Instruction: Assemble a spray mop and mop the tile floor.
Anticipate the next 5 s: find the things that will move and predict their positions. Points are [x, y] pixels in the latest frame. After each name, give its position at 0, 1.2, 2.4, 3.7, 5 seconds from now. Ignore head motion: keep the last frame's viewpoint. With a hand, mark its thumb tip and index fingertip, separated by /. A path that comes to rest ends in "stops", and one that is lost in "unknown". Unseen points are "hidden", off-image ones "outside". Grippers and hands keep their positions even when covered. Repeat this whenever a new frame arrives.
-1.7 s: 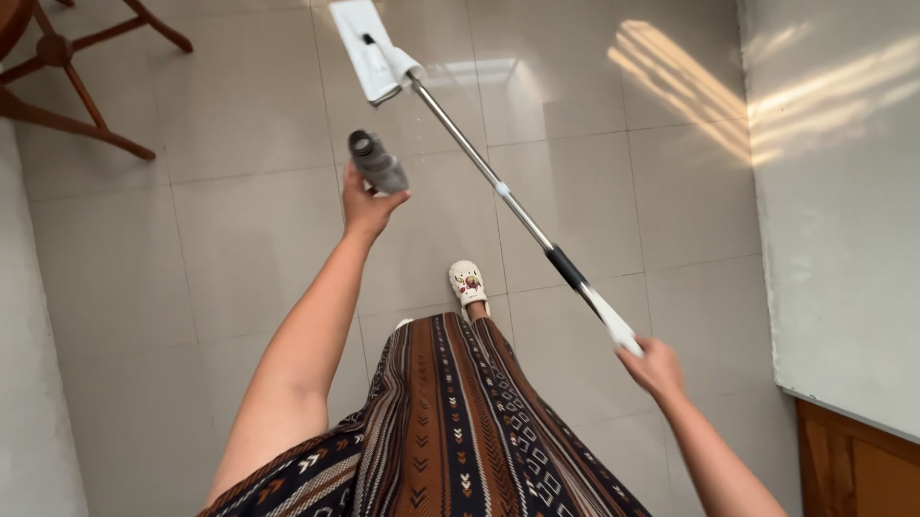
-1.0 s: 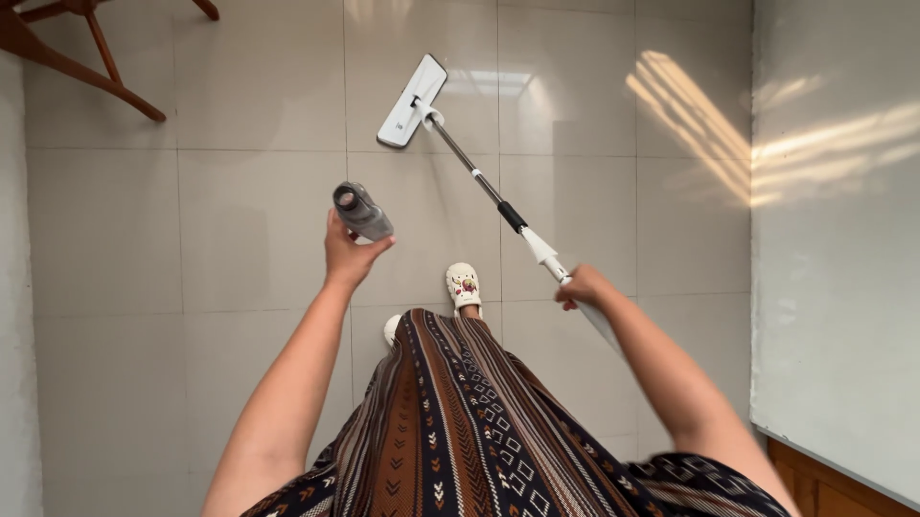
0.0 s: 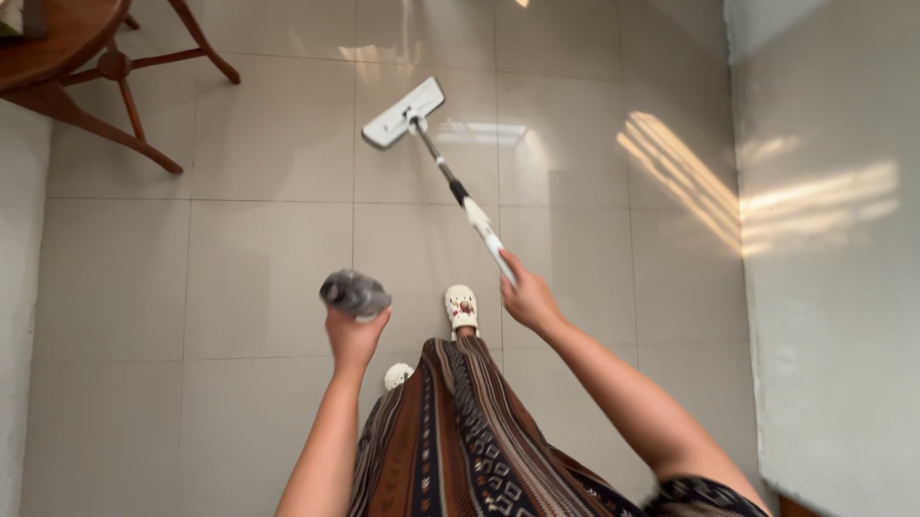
white flat spray mop: [453, 181] [528, 129] [557, 50] [665, 203] [751, 238]
translucent grey mop bottle: [355, 294] [406, 203] [498, 115] [576, 211] [678, 266]
left hand: [389, 307]/[351, 282] [438, 217]/[414, 188] [522, 129]/[496, 104] [592, 232]/[576, 191] [695, 285]/[679, 247]
right hand: [503, 278]/[502, 249] [584, 238]/[587, 217] [596, 139]/[600, 121] [735, 321]/[736, 298] [817, 342]/[812, 323]

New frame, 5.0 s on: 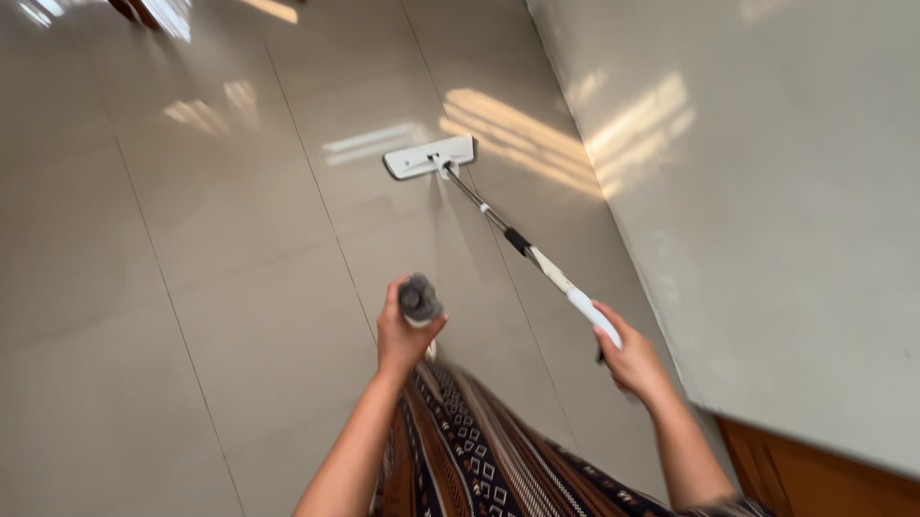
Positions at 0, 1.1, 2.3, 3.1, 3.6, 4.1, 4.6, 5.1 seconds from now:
white flat spray mop: [507, 231] [647, 249] [700, 277] [760, 252] [798, 287] [844, 318] [712, 183] [826, 393]
translucent grey mop bottle: [418, 300] [592, 315] [659, 367] [746, 411] [817, 367] [833, 360] [778, 380] [808, 440]
left hand: [445, 314]/[412, 278] [614, 329]/[588, 294] [679, 380]/[656, 345] [768, 422]/[742, 391] [838, 382]/[812, 349] [852, 373]/[832, 340] [799, 380]/[773, 360] [829, 446]/[804, 421]
right hand: [595, 330]/[594, 305] [753, 349]/[746, 325] [786, 374]/[783, 351] [810, 316]/[805, 293] [908, 383]/[852, 365] outside [740, 238]/[737, 224] outside

